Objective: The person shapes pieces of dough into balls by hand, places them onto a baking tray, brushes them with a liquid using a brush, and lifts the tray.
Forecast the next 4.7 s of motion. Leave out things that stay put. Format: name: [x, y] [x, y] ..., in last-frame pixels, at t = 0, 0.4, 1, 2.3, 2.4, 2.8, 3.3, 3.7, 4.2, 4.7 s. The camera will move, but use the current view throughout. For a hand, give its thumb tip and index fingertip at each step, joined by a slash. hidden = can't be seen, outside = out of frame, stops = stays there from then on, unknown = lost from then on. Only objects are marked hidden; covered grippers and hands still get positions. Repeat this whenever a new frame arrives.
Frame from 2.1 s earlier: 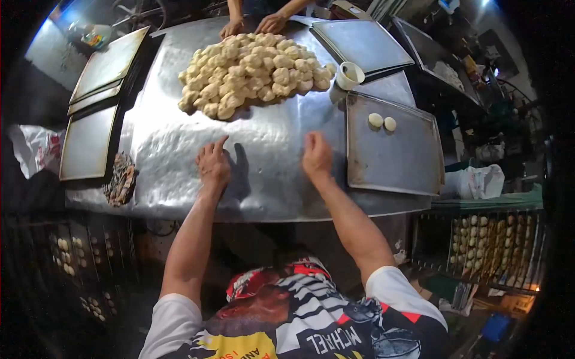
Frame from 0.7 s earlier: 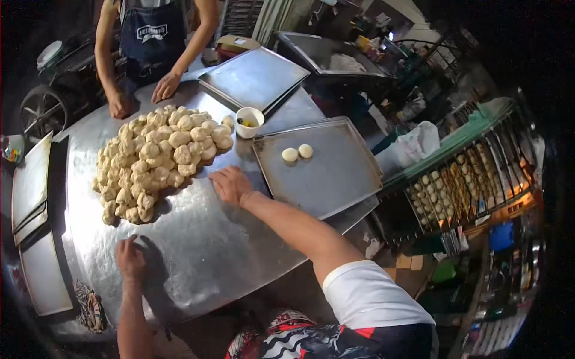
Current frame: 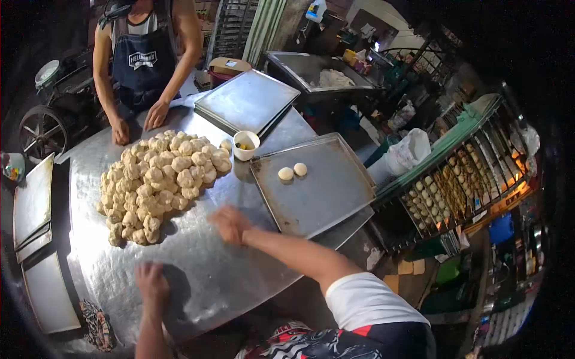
round dough ball: hidden hidden [133, 288] [140, 294] [139, 293] [271, 212] [294, 187] stops
round dough ball: hidden hidden [232, 213] [233, 220] [233, 220] [304, 187] [307, 181] stops
left hand: [159, 275]/[161, 267] [152, 275]/[153, 266] [134, 283]/[126, 282] [109, 283]/[110, 274] [133, 293]/[124, 288] [276, 209]/[268, 199] [294, 185]/[285, 181] [175, 266]/[165, 260] [116, 249]/[102, 239] [113, 270]/[89, 249]
right hand: [217, 225]/[212, 219] [215, 219]/[208, 213] [228, 216]/[226, 209] [212, 196]/[216, 188] [226, 202]/[224, 196] [308, 184]/[308, 176] [312, 177]/[313, 169] [230, 255]/[221, 247] [184, 236]/[184, 231] [219, 206]/[213, 186]

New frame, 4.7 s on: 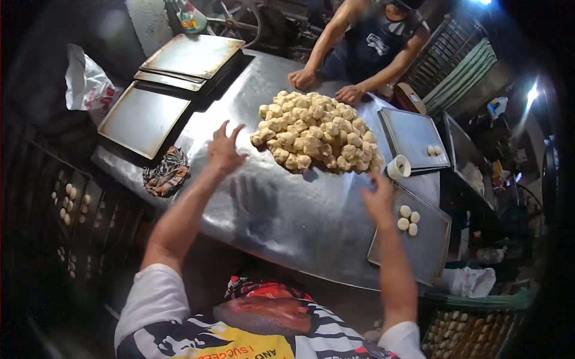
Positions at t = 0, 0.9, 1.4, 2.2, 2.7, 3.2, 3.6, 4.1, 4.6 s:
left hand: [245, 154]/[242, 125] [229, 195]/[217, 169] [193, 306]/[191, 304] [210, 320]/[208, 317] [186, 307]/[183, 305] [152, 279]/[151, 276] [189, 224]/[189, 214] [231, 202]/[217, 180] [218, 170]/[206, 147]
right hand: [362, 189]/[370, 174] [397, 203]/[410, 186] [299, 228]/[285, 215] [253, 213]/[240, 203] [214, 147]/[203, 137] [241, 120]/[236, 106] [269, 216]/[276, 197] stops

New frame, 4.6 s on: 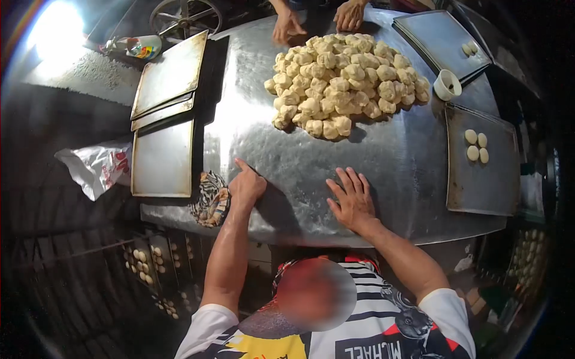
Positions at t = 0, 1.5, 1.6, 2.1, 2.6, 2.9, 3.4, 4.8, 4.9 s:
left hand: [256, 177]/[233, 159] [331, 207]/[303, 174] [318, 207]/[291, 176] [259, 186]/[252, 194] [290, 204]/[258, 182] [303, 211]/[271, 185] [299, 188]/[267, 167] outside [165, 3]/outside
right hand: [331, 201]/[331, 181] [334, 197]/[333, 177] [333, 199]/[333, 178] [350, 151]/[352, 148] [356, 168]/[348, 155] [360, 175]/[355, 156] [312, 190]/[312, 160] [313, 185]/[315, 162] [315, 187]/[316, 164]

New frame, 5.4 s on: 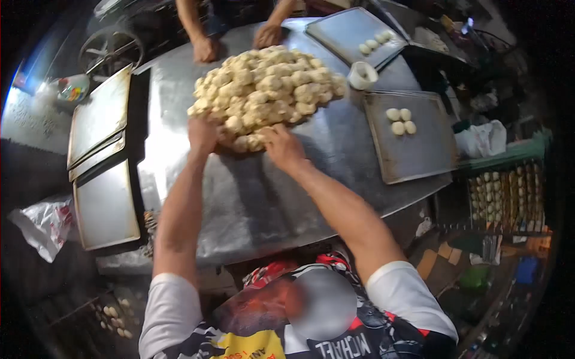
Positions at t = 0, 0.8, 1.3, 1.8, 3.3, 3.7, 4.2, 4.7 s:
round dough ball: [214, 127] [256, 213] [246, 198] [236, 184] hidden hidden [235, 179] [227, 199]
round dough ball: [267, 137] [283, 148] hidden hidden hidden hidden hidden [347, 140]
left hand: [218, 120]/[211, 112] [256, 206]/[251, 201] [245, 172]/[239, 164] [234, 184]/[232, 175] [250, 190]/[253, 179] [246, 188]/[251, 176] [235, 179]/[235, 171] [212, 175]/[201, 171]
right hand: [267, 144]/[263, 132] [283, 151]/[281, 142] [333, 125]/[329, 118] [340, 140]/[335, 126] [337, 145]/[333, 139] [333, 137]/[329, 133] [329, 126]/[329, 121] [345, 140]/[342, 132]

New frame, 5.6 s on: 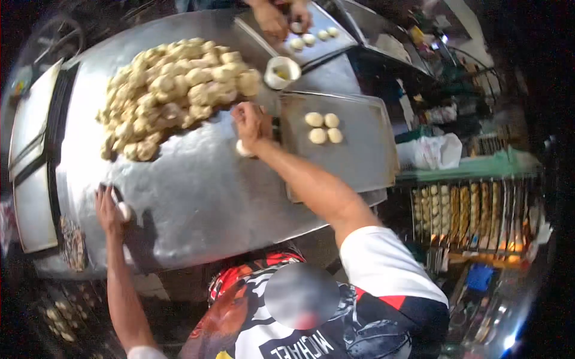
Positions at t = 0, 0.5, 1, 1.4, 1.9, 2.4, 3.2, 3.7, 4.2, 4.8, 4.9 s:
round dough ball: [123, 212] [312, 169] [318, 161] [323, 155] stops
round dough ball: [244, 148] [336, 152] [341, 153] stops
round dough ball: hidden hidden hidden hidden [144, 117] [143, 85] hidden hidden hidden hidden hidden
left hand: [112, 195]/[107, 183] [318, 169]/[310, 160] [241, 128]/[203, 111] [281, 195]/[249, 163] [128, 152]/[126, 145] [120, 137]/[114, 129] [132, 225]/[131, 219] [139, 221]/[143, 213] [125, 193]/[126, 187] [132, 207]/[130, 201] [140, 207]/[141, 200]
right hand: [232, 115]/[239, 109] [342, 152]/[345, 143] [352, 204]/[355, 159] [265, 195]/[235, 154] [150, 122]/[145, 112] [147, 88]/[151, 83] [232, 194]/[226, 184] [212, 188]/[207, 183] [223, 155]/[219, 151] [236, 175]/[229, 169] [228, 166]/[221, 158]

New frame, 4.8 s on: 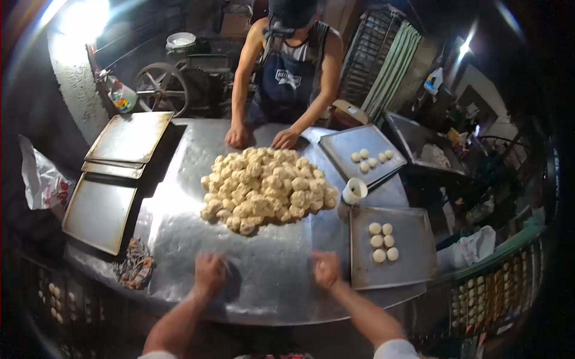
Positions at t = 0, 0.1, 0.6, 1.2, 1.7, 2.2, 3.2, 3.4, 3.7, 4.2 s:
round dough ball: hidden hidden [223, 246] [210, 266] [216, 267] [205, 270] [402, 231] stops
round dough ball: hidden hidden hidden [326, 250] [325, 248] [329, 258] [413, 231] stops
lumpy dough piece: hidden hidden hidden hidden hidden hidden hidden [310, 198] [292, 176] hidden
left hand: [222, 264]/[224, 258] [232, 266]/[236, 260] [224, 245]/[226, 239] [209, 241]/[201, 229] [216, 240]/[208, 225] [208, 267]/[202, 262] [391, 225]/[388, 218] [311, 197]/[308, 188] [293, 177]/[290, 174] [247, 287]/[254, 277]
right hand: [317, 262]/[312, 257] [312, 254]/[308, 247] [315, 239]/[314, 235] [322, 245]/[323, 240] [326, 216]/[327, 212] [330, 257]/[334, 249] [418, 229]/[418, 223] [381, 239]/[379, 237] [318, 184]/[318, 179] [311, 263]/[309, 259]

